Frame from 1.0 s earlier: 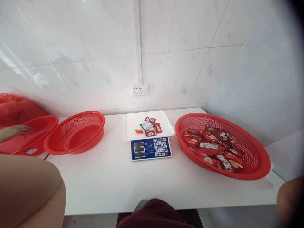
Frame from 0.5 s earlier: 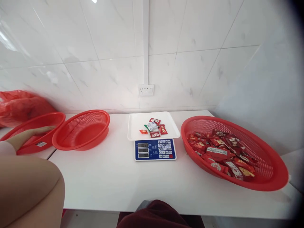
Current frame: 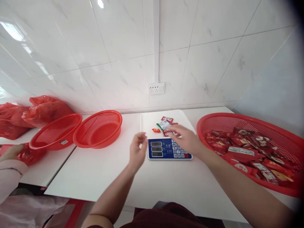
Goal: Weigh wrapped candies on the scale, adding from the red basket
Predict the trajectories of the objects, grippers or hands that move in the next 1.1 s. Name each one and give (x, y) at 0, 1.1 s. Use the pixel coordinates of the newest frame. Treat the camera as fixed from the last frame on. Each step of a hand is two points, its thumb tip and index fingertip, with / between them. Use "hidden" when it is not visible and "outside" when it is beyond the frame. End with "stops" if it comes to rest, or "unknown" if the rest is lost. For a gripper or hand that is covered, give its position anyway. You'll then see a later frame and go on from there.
red candy with white lettering: (169, 134) (111, 132)
left hand: (148, 143)/(148, 139) (116, 146)/(113, 141)
right hand: (169, 135)/(164, 131) (146, 115)/(144, 110)

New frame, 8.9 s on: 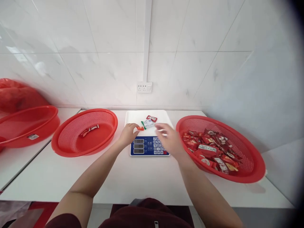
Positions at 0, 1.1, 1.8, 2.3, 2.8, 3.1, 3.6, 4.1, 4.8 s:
white and green packet: (148, 124) (133, 115) (87, 147) stops
small orange candy: (140, 128) (95, 141) stops
red candy with cream label: (152, 118) (152, 118) (124, 114) hidden hidden hidden hidden (80, 140) (80, 140)
red and white candy packet: hidden hidden hidden hidden hidden (223, 130) (222, 130) (190, 122) (163, 119)
small red candy with round logo: hidden hidden hidden hidden hidden hidden hidden (183, 131) (142, 125)
left hand: (138, 130)/(139, 127) (139, 168)/(143, 168) (141, 164)/(144, 165) (143, 162)/(143, 163) (144, 162)/(143, 161) (145, 162)/(144, 161) (154, 165)/(154, 164) (191, 136)/(188, 124) (146, 123)/(147, 118)
right hand: (152, 131)/(149, 125) (136, 117)/(135, 115) (127, 115)/(126, 111) (185, 131)/(183, 123) (211, 147)/(207, 140) (214, 135)/(213, 128) (217, 134)/(221, 127) (187, 124)/(190, 120) (162, 119)/(165, 117)

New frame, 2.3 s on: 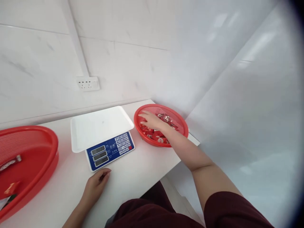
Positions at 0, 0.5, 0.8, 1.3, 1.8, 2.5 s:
red and white candy packet: hidden hidden (165, 113) (164, 113) (142, 115) (118, 118)
small red candy with round logo: hidden hidden hidden hidden (139, 125) (96, 132)
left hand: (109, 174)/(110, 172) (111, 172)/(110, 171) (111, 171)/(110, 170) (121, 170)/(121, 169) (146, 126)/(141, 117) (101, 128)/(100, 122)
right hand: (141, 122)/(138, 116) (162, 129)/(158, 124) (161, 119)/(160, 114) (162, 117)/(164, 112) (140, 118)/(142, 113) (118, 118)/(120, 116)

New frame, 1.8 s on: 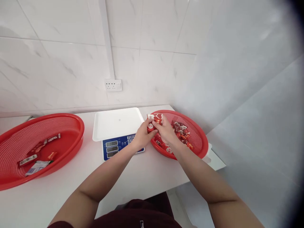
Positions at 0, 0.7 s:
red and white candy packet: (155, 118) (133, 117)
small red candy with round logo: (151, 127) (113, 126)
left hand: (157, 130)/(154, 120) (117, 124)/(117, 119)
right hand: (152, 120)/(155, 116) (132, 118)/(134, 116)

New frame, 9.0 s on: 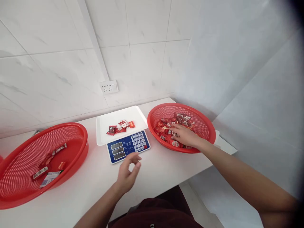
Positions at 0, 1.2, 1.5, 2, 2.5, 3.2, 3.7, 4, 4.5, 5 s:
large red packet with white label: hidden (133, 132) (120, 118) (117, 122) stops
dark red snack packet: hidden (158, 139) (150, 162) (143, 173) (142, 172) (139, 170) (141, 159) (139, 160) (142, 159) hidden
left hand: (137, 162)/(137, 154) (128, 133)/(126, 128) (115, 118)/(112, 113) (142, 175)/(141, 166) (141, 170)/(140, 171) (136, 167)/(135, 170) (133, 158)/(134, 154) (133, 157)/(130, 152) (136, 159)/(133, 154) (141, 169)/(142, 168)
right hand: (172, 135)/(168, 129) (154, 137)/(153, 131) (145, 162)/(144, 156) (144, 174)/(141, 158) (144, 173)/(144, 175) (139, 168)/(141, 175) (143, 159)/(137, 157) (142, 167)/(136, 150) (140, 160)/(139, 163) (174, 136)/(172, 123)

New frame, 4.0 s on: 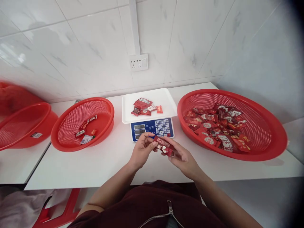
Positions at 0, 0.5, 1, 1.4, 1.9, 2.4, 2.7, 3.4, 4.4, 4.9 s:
left hand: (158, 141)/(154, 136) (160, 144)/(156, 138) (162, 154)/(162, 153) (163, 157)/(163, 155) (162, 157)/(163, 155) (162, 157)/(163, 155) (162, 157)/(163, 156) (162, 157)/(163, 156) (162, 155)/(161, 154) (161, 155)/(161, 154)
right hand: (166, 154)/(161, 136) (165, 147)/(162, 149) (216, 131)/(216, 115) (219, 147)/(207, 122) (227, 106)/(234, 96) (222, 126)/(218, 117) (215, 141)/(207, 122) (217, 122)/(219, 113) (222, 104)/(222, 103) (233, 109)/(230, 105)

